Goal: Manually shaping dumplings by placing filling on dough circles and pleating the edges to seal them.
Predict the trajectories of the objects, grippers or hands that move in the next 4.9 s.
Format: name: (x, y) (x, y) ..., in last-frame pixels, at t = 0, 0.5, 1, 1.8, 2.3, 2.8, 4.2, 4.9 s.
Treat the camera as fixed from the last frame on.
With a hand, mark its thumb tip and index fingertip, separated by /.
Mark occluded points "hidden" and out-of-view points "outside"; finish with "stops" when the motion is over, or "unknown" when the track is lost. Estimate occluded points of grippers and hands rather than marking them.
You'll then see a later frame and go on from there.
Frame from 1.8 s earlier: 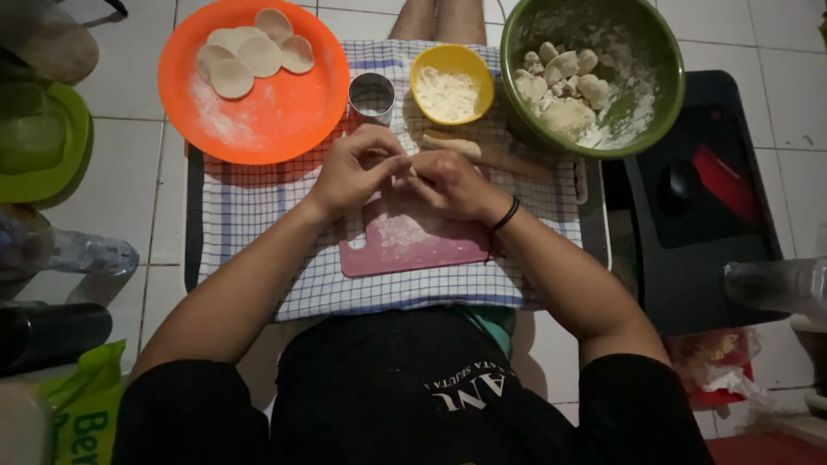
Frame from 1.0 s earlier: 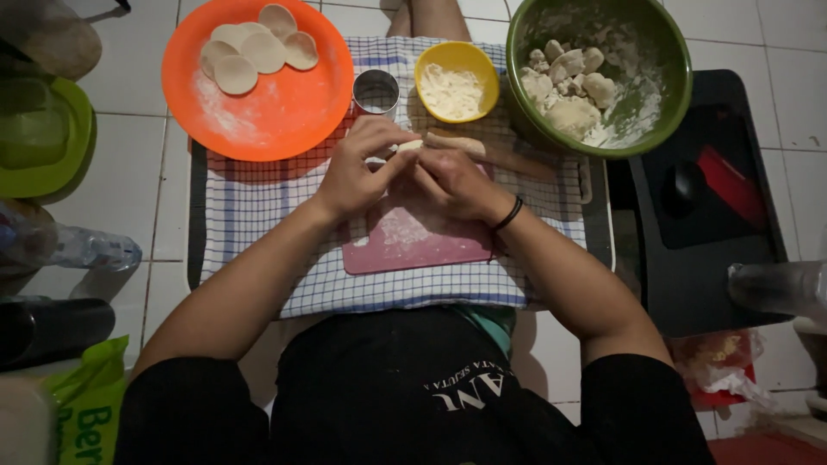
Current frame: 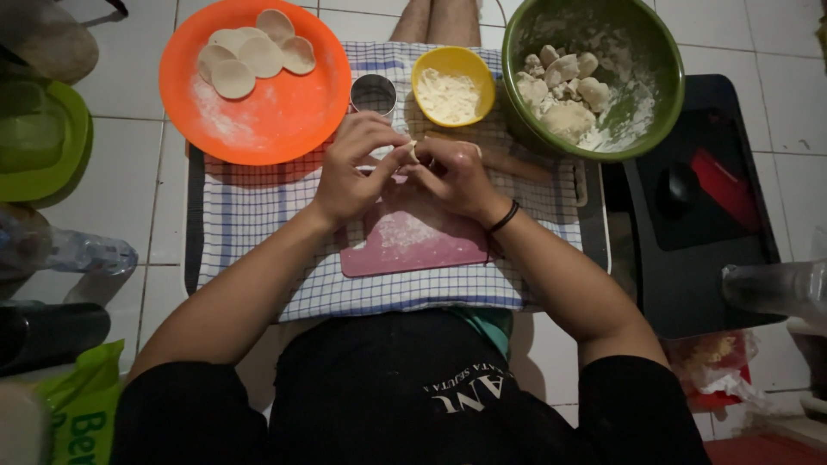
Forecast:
small dough circle: (413, 152) (411, 159) (414, 160) (410, 154) (405, 159) (400, 136) (404, 139) (410, 136)
left hand: (407, 151)/(408, 142) (404, 152)/(410, 141) (408, 152)/(410, 154) (406, 148)/(403, 146) (415, 163)/(409, 148) (417, 150)/(415, 126) (414, 141)/(410, 147) (415, 141)/(416, 138)
right hand: (404, 169)/(411, 162) (401, 169)/(410, 164) (404, 172)/(418, 175) (402, 169)/(411, 154) (405, 167)/(414, 170) (400, 152)/(409, 154) (403, 149)/(418, 155) (412, 152)/(414, 151)

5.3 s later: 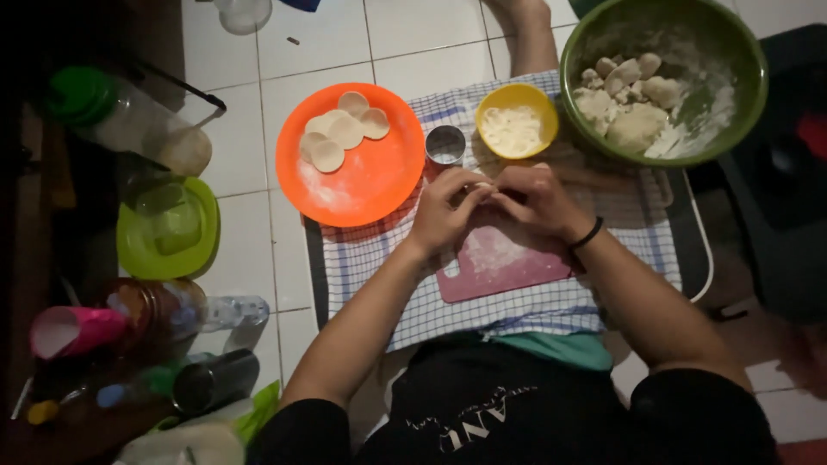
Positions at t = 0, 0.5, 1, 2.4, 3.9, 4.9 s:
left hand: (489, 191)/(491, 186) (490, 193)/(492, 190) (493, 199)/(495, 194) (494, 205)/(488, 199) stops
right hand: (487, 195)/(491, 194) (483, 203)/(489, 198) (483, 207)/(498, 202) (497, 201)/(507, 213) (485, 208)/(506, 216) (485, 214)/(499, 225)

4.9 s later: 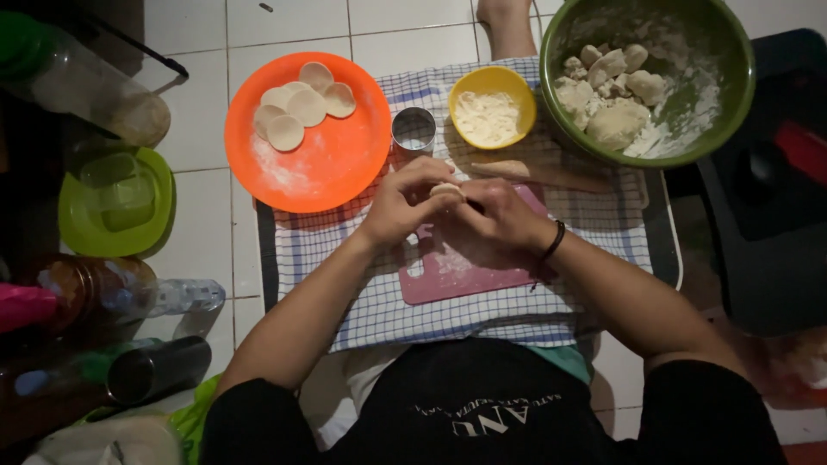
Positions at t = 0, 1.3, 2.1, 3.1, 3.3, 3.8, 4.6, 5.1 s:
left hand: (457, 202)/(458, 187) (440, 180)/(447, 186) (449, 190)/(448, 189) (451, 189)/(449, 190) (444, 185)/(447, 188) (449, 184)/(450, 183) (443, 186)/(447, 184) (451, 191)/(450, 185)
right hand: (445, 207)/(461, 220) (443, 205)/(453, 210) (440, 206)/(460, 217) (437, 214)/(445, 217) (447, 195)/(460, 213) (442, 200)/(454, 215) (440, 209)/(456, 212) (448, 199)/(446, 209)

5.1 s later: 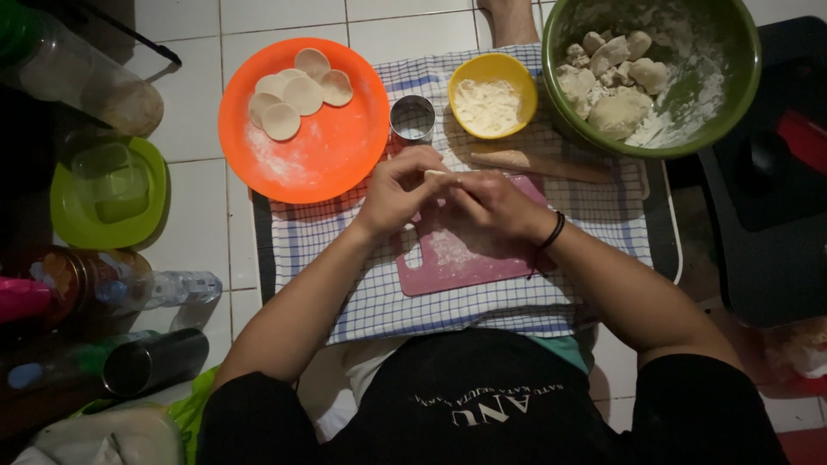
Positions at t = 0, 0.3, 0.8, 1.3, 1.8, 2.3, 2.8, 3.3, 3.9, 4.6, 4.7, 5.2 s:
small dough circle: (438, 176) (447, 186) (449, 176) (451, 177) (452, 176) (450, 181) (445, 178) (452, 175) (452, 182) (450, 187) (444, 179) (440, 184)
right hand: (448, 188)/(447, 199) (438, 205)/(448, 201) (444, 191)/(465, 207) (447, 194)/(466, 210) (446, 193)/(467, 209) (441, 200)/(460, 208) (440, 192)/(457, 207) (442, 188)/(462, 206) (436, 200)/(454, 204) (439, 203)/(451, 196) (440, 197)/(453, 200) (441, 208)/(463, 216)

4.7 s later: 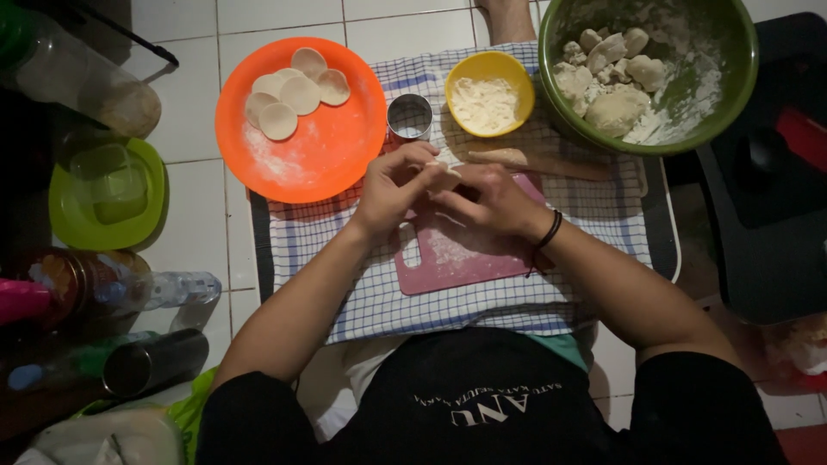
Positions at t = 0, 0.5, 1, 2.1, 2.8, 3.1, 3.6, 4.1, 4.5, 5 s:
small dough circle: (443, 177) (439, 182) (439, 178) (435, 175) (442, 181) (451, 193) (454, 186) (445, 169) (447, 174) (448, 182)
left hand: (443, 172)/(440, 171) (453, 191)/(446, 181) (457, 187)/(455, 169) (450, 186)/(443, 180) (455, 190)/(448, 178) (454, 194)/(447, 190) (453, 190)/(452, 176) (434, 159)/(436, 156) (446, 176)/(435, 179) (450, 184)/(446, 174)
right hand: (439, 196)/(452, 198) (440, 206)/(462, 214) (442, 198)/(457, 209) (437, 203)/(452, 211) (444, 203)/(462, 212) (441, 209)/(457, 209) (443, 203)/(462, 217) (446, 189)/(463, 194) (444, 190)/(468, 199) (443, 203)/(453, 212)

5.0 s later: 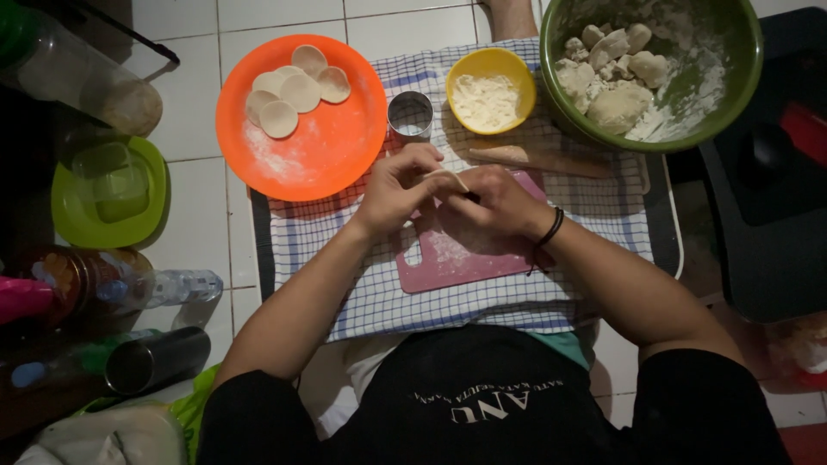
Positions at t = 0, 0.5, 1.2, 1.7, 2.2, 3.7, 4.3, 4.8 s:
left hand: (450, 182)/(446, 172) (442, 157)/(444, 160) (451, 172)/(454, 166) (437, 163)/(440, 162) (449, 184)/(443, 174) (451, 187)/(444, 180) (455, 187)/(445, 177) (443, 167)/(441, 178)

